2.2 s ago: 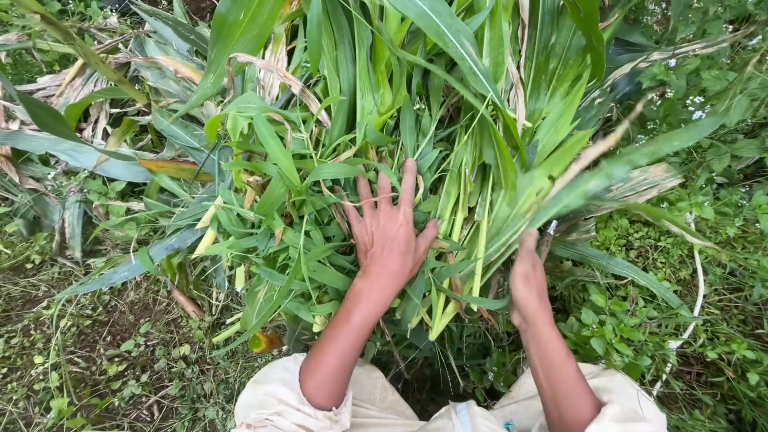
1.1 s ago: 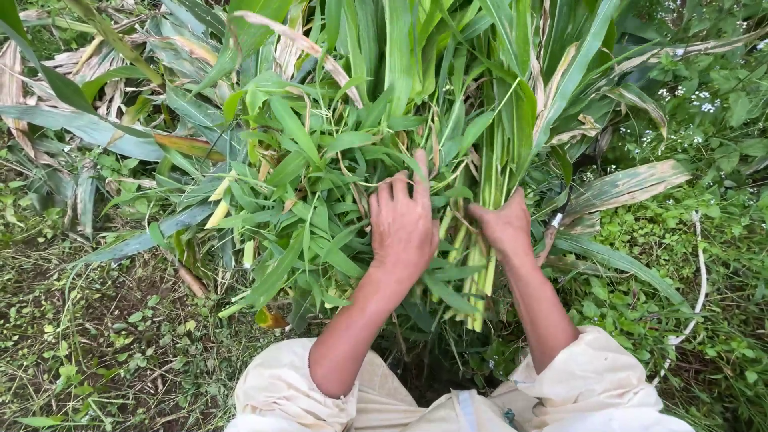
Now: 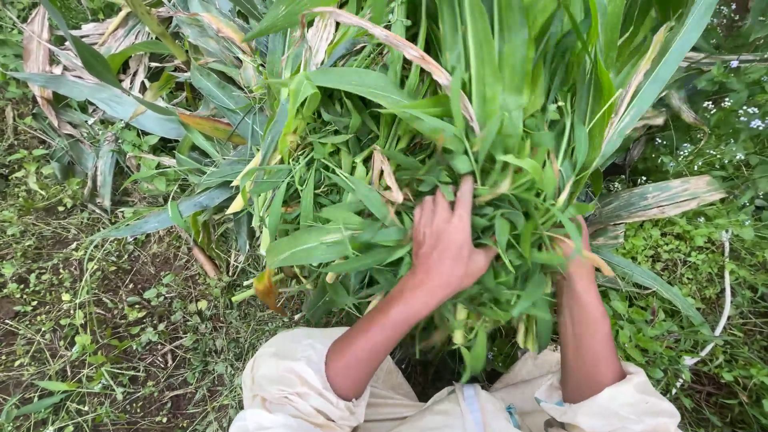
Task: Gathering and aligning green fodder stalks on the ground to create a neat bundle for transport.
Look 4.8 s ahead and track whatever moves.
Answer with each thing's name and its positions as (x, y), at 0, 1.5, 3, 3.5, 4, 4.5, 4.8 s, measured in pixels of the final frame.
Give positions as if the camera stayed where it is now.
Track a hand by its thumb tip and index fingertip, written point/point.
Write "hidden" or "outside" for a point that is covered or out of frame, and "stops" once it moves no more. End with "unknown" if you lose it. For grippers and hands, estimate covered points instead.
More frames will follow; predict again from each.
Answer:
bundle of corn stalks and leafy grass: (522, 168) (569, 182) (733, 329) outside outside outside outside
left hand: (489, 256)/(466, 178) (555, 246)/(499, 191) (670, 381)/(662, 313) outside outside outside outside
right hand: (510, 189)/(528, 195) (563, 238)/(566, 243) (664, 370)/(667, 351) (712, 409)/(713, 394) outside outside outside

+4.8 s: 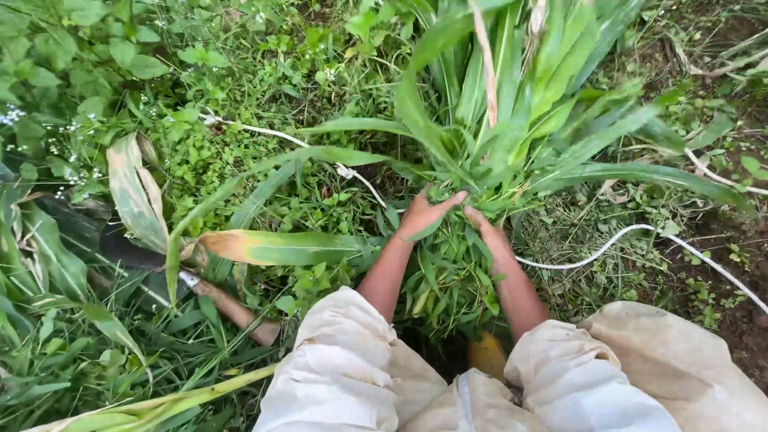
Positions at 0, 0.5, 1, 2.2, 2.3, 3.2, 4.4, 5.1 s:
bundle of corn stalks and leafy grass: (486, 144) (487, 152) (495, 149) (525, 113) (526, 114) (514, 151) (494, 135) (494, 135)
left hand: (465, 195)/(429, 187) (453, 204)/(425, 201) (449, 208)/(431, 204) (458, 225)/(471, 182) (459, 224)/(469, 183) (476, 230)/(462, 204) (364, 199)/(358, 185) (252, 352)/(245, 350)
right hand: (466, 206)/(485, 221) (453, 215)/(489, 227) (460, 211)/(506, 218) (480, 160)/(508, 136) (479, 161)/(507, 138) (496, 221)/(515, 224) (336, 173)/(335, 162) (273, 327)/(267, 319)

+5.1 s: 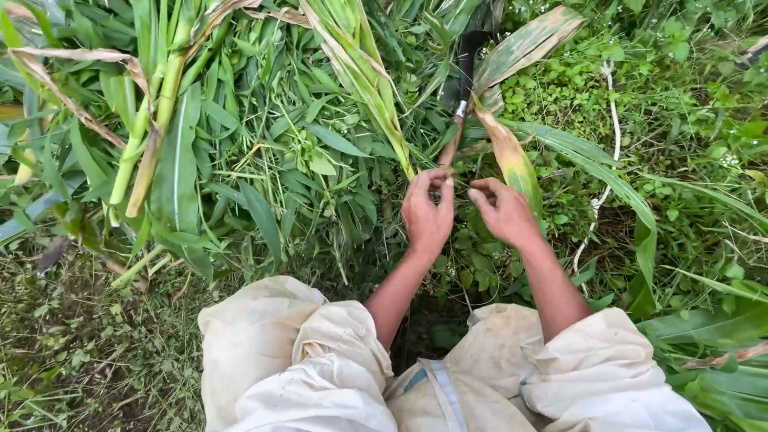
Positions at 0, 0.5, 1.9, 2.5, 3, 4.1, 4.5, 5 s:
bunch of long green corn stalks: (354, 60) (349, 56) (466, 40) (469, 31) (376, 66) (192, 34) (198, 47) (339, 18)
sickle with wooden handle: (462, 108) (460, 115) (525, 111) stops
left hand: (449, 184)/(449, 178) (432, 204)/(425, 199) (452, 205)/(447, 194) (409, 196)/(409, 176) (395, 182)/(392, 164) (201, 180)/(198, 166) (220, 172)/(213, 152) (247, 116)/(181, 74)
right hand: (473, 193)/(472, 186) (439, 191)/(448, 185) (456, 181)/(464, 187) (464, 157)/(454, 158) (412, 170)/(404, 159) (209, 139)/(224, 132) (243, 101)/(262, 113) (347, 93)/(384, 75)

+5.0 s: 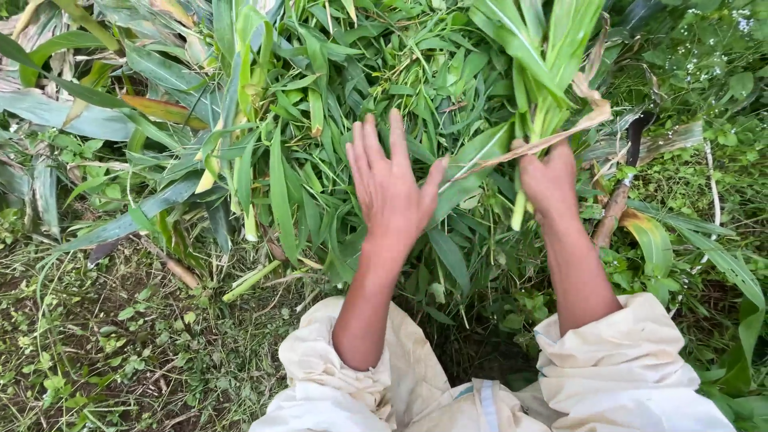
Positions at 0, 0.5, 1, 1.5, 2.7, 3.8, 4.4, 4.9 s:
bunch of long green corn stalks: (552, 84) (521, 80) (539, 88) (557, 100) (560, 130) (507, 98) (508, 56) outside
left hand: (442, 161)/(393, 112) (468, 182)/(458, 140) (487, 198)/(487, 154) (512, 198)/(511, 154) (470, 196)/(465, 163) (446, 198)/(463, 151) (452, 224)/(458, 195) (314, 182)/(310, 160)
right hand: (518, 148)/(550, 135) (467, 161)/(508, 148) (489, 180)/(521, 167) (509, 193)/(518, 196) (515, 220)/(543, 218) (469, 153)/(496, 128) (473, 178)/(489, 180) (564, 128)/(592, 128)

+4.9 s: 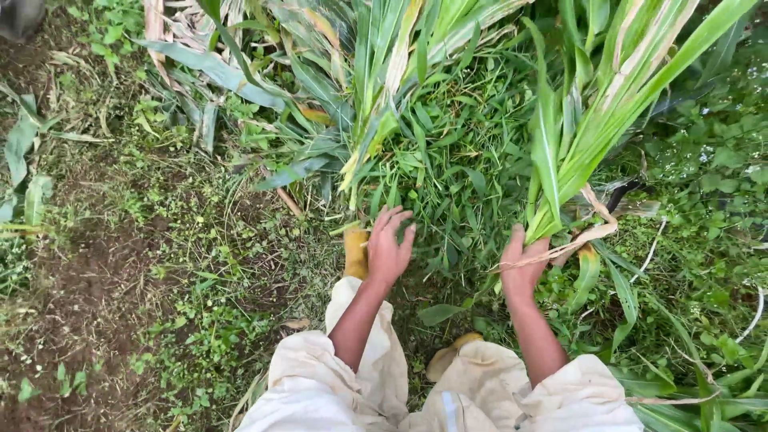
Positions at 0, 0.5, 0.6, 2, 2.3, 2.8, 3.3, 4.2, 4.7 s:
bunch of long green corn stalks: (594, 120) (493, 54) (472, 60) (465, 81) (463, 81) (530, 101) (503, 135) (519, 144) (552, 173)
left hand: (412, 228)/(411, 214) (388, 160)/(363, 132) (390, 163)/(373, 140) (348, 155)/(327, 155) (338, 154)/(319, 152) (430, 216)/(418, 187) (458, 204)/(421, 208) (451, 271)/(441, 250) (474, 240)/(432, 244)
right hand: (520, 234)/(538, 231) (418, 155)/(432, 152) (405, 151)/(432, 158) (418, 163)/(457, 166) (428, 174)/(449, 183) (448, 204)/(470, 214) (445, 247)/(459, 260) (448, 250)/(459, 256) (444, 261)/(467, 292)

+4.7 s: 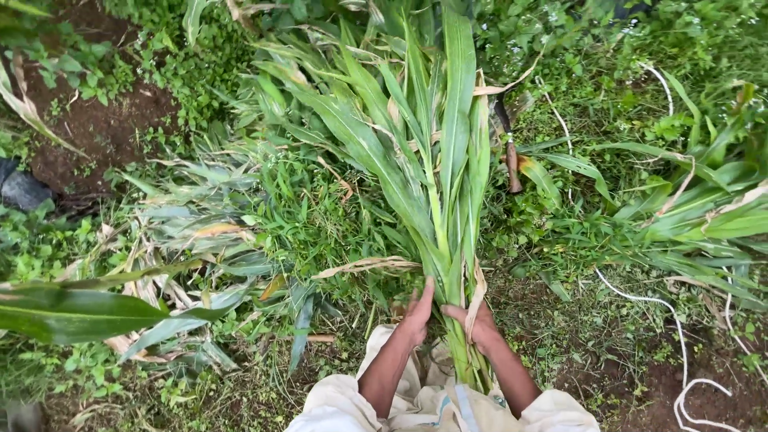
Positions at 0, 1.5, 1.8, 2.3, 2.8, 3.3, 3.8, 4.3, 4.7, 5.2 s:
bunch of long green corn stalks: (432, 180) outside outside (680, 262) (664, 261) (678, 277) (667, 270) (671, 276) stops
left hand: (434, 272)/(418, 290) (759, 384)/(702, 335) outside/(743, 341) (626, 285)/(613, 270) (604, 281)/(586, 263) (618, 297)/(605, 283) (614, 284)/(596, 272) (618, 282)/(601, 271) (618, 279)/(599, 270) (617, 291)/(599, 273)
right hand: (432, 308)/(468, 299) (658, 351)/(665, 350) (670, 343)/(676, 344) (599, 277)/(606, 282) (589, 275)/(596, 281) (597, 287)/(609, 301) (593, 296)/(594, 302) (589, 328)/(581, 323) (591, 337)/(587, 324) (654, 325)/(658, 323)

